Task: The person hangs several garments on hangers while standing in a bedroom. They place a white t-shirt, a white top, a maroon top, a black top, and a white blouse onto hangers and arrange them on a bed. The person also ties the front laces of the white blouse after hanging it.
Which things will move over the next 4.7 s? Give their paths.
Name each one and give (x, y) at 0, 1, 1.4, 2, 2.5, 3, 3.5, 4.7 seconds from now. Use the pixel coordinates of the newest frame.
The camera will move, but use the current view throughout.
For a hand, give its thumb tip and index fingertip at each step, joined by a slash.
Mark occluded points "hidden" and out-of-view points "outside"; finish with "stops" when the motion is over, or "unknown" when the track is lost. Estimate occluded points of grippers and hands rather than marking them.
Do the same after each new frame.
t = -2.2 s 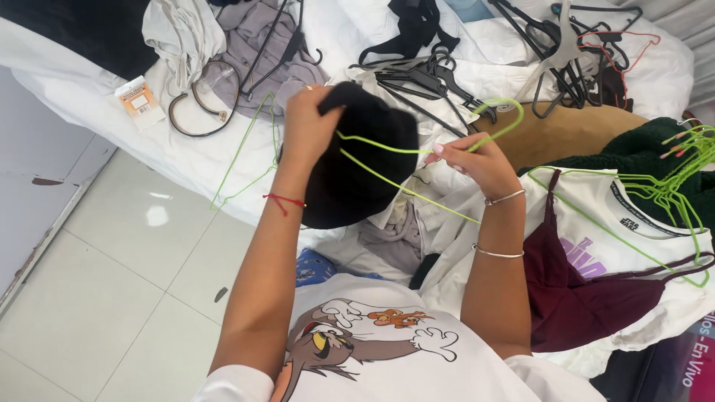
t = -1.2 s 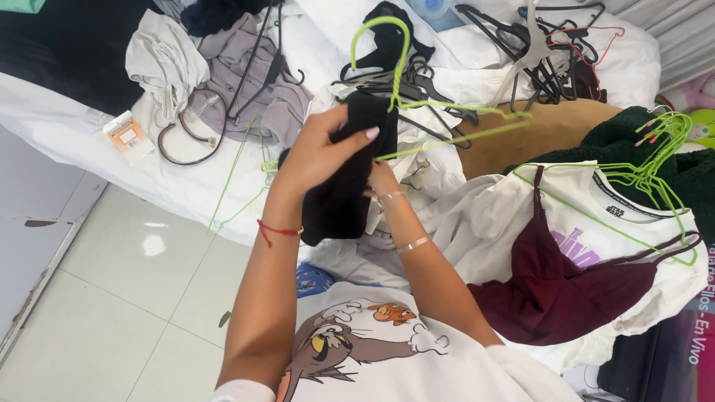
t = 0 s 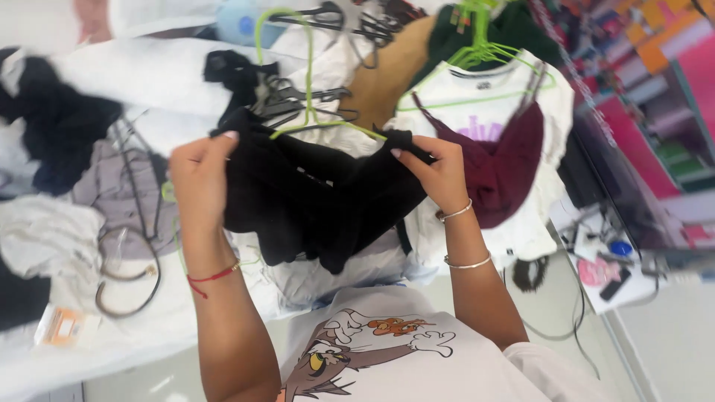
black top: (318, 195) (458, 206) (457, 203) (459, 202) (518, 189) (473, 161) (481, 137) (481, 137)
green wire hanger: (309, 123) (499, 146) (491, 149) (524, 162) (576, 91) (478, 59) (472, 59) (472, 59)
thin black plastic hanger: hidden (290, 121) (290, 121) (290, 121) (290, 121) (290, 121) (290, 121) (262, 114)
left hand: (235, 142)/(236, 166) (447, 168)/(464, 144) (448, 130)/(444, 129) (468, 148)/(478, 122) (523, 138)/(518, 109) (430, 103)/(433, 66) (353, 162)/(339, 150) (307, 155)/(290, 148)
right hand: (392, 154)/(395, 143) (552, 178)/(592, 180) (581, 178)/(568, 186) (573, 202)/(567, 184) (661, 135)/(644, 123) (511, 88)/(534, 63) (418, 115)/(407, 113) (324, 164)/(333, 136)

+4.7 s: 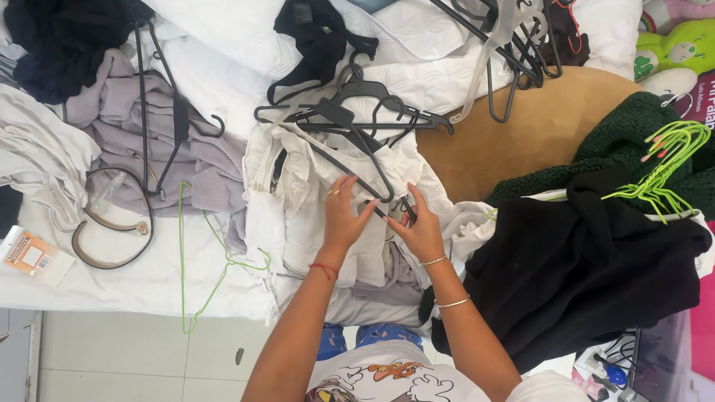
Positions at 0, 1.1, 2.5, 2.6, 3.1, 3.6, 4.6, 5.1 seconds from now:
white ruffled tie-front blouse: (307, 207) (307, 207) (309, 212) (310, 219) (300, 259) (258, 353) (298, 250) (298, 250)
thin black plastic hanger: (341, 140) (375, 157) (387, 165) (399, 154) (444, 70) (425, 75) stops
left hand: (371, 201)/(353, 180) (383, 199)/(378, 204) (399, 240)/(395, 234) (393, 259)/(393, 248) (320, 303)/(311, 293) outside (224, 264)/(222, 251) (236, 256)/(234, 253)
right hand: (387, 221)/(411, 187) (406, 201)/(408, 182) (395, 167)/(389, 164) (417, 157)/(414, 150) (402, 134)/(402, 117) (301, 219)/(303, 216) (387, 195)/(388, 183) (326, 240)/(321, 227)

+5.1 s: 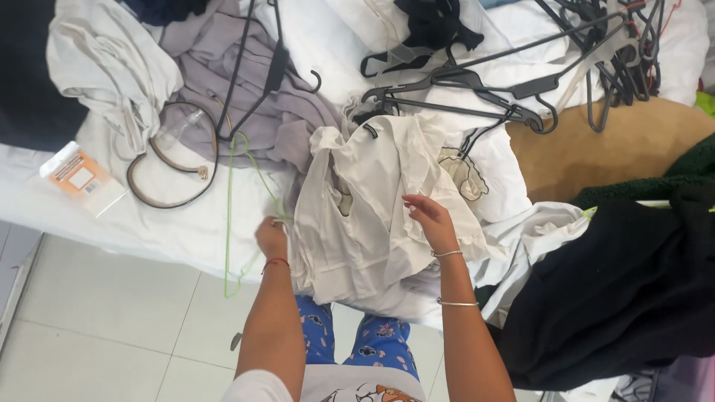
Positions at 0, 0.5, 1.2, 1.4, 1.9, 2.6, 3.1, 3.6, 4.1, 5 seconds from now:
green wire hanger: (252, 214) (280, 185) (403, 209) (400, 191) (405, 188) (332, 200) (377, 174) (588, 280) outside outside
white ruffled tie-front blouse: (374, 212) (374, 212) (385, 205) (395, 200) (402, 211) (360, 215) (421, 198) (538, 249) (592, 374) outside
left hand: (280, 224)/(277, 221) (311, 214)/(300, 189) (324, 160)/(322, 165) (353, 162)/(352, 168) (379, 185)/(384, 176) (296, 222)/(299, 209) (325, 202)/(323, 193) (505, 278)/(520, 271) (572, 385)/(614, 368) outside
right hand: (410, 209)/(406, 196) (349, 241)/(364, 189) (416, 194)/(407, 192) (412, 181)/(401, 178) (431, 182)/(437, 151) (401, 157)/(400, 152) (484, 191)/(482, 167) (645, 233)/(652, 215) outside outside

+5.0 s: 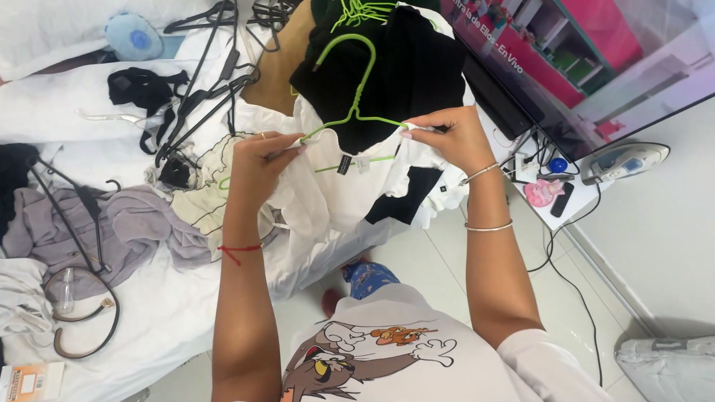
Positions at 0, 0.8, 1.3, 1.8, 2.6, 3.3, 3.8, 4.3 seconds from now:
green wire hanger: (353, 132) (384, 18) (364, 25) stops
white ruffled tie-front blouse: (346, 190) (396, 104) (386, 90) (378, 118) (377, 109) (389, 95) (384, 100) (389, 88)
left hand: (298, 149)/(301, 136) (340, 47)/(337, 42) (344, 75)/(342, 73) (367, 169)/(363, 177) (382, 154)/(367, 161) (415, 112)/(412, 112) (415, 109)/(414, 115) (395, 112)/(393, 102)
right hand: (411, 134)/(411, 119) (425, 15)/(426, 7) (423, 40)/(426, 33) (405, 130)/(414, 121) (408, 113)/(407, 103) (423, 109)/(417, 99) (420, 121)/(417, 120) (432, 88)/(437, 92)

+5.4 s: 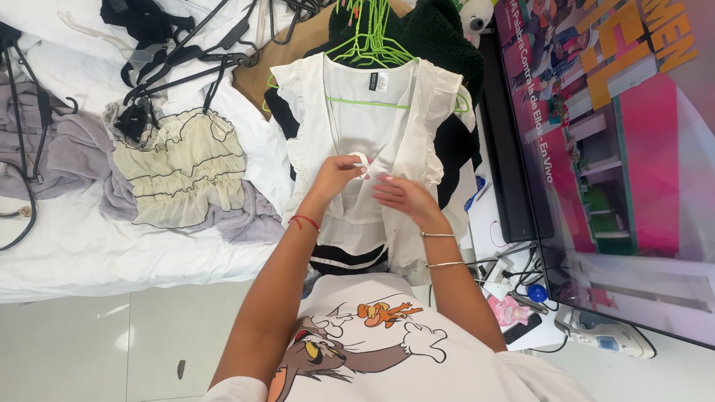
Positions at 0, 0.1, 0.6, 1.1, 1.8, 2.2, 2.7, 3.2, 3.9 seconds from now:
left hand: (372, 171)/(369, 161) (370, 173)/(370, 162) (337, 158)/(348, 149) (341, 165)/(338, 163) (359, 145)/(364, 147) (358, 154)/(342, 149) (360, 156)/(359, 159) (355, 167)/(358, 162) (360, 155)/(364, 152)
right hand: (385, 178)/(381, 173) (389, 172)/(393, 167) (414, 149)/(409, 152) (426, 156)/(450, 138) (371, 149)/(370, 142) (363, 155)/(361, 151) (362, 167)/(358, 165) (361, 160)/(362, 154) (366, 160)/(367, 151)

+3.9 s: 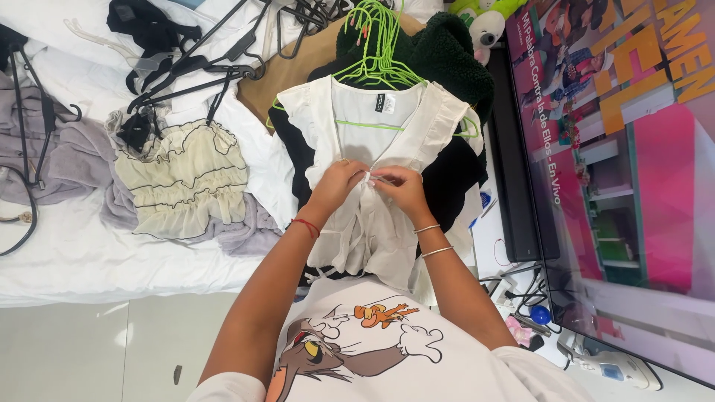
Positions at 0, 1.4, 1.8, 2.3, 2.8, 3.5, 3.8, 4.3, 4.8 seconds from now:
white ruffled tie-front blouse: (371, 176) (374, 177) (387, 172) stops
wide black plastic hanger: (190, 76) (190, 76) (190, 76) (190, 76) (190, 76) (185, 128) (177, 141) (172, 152) (232, 74)
cream ruffled camisole with black trim: (182, 181) (182, 181) (182, 181) (182, 174) (203, 206) (201, 204) (201, 204) (201, 204) (199, 198)
left hand: (363, 174)/(368, 171) (350, 175)/(347, 168) (312, 187)/(308, 172) (175, 190)/(169, 176) (166, 213)/(171, 210) (151, 131)/(151, 133) (127, 136)/(123, 132) (98, 118)/(101, 118) (182, 181)/(194, 155)
right hand: (370, 180)/(371, 170) (401, 174)/(405, 172) (400, 164)/(406, 160) (225, 154)/(234, 134) (246, 216)/(254, 213) (209, 140)/(217, 138) (205, 165)/(207, 166) (205, 159)/(205, 161) (206, 135)/(207, 126)

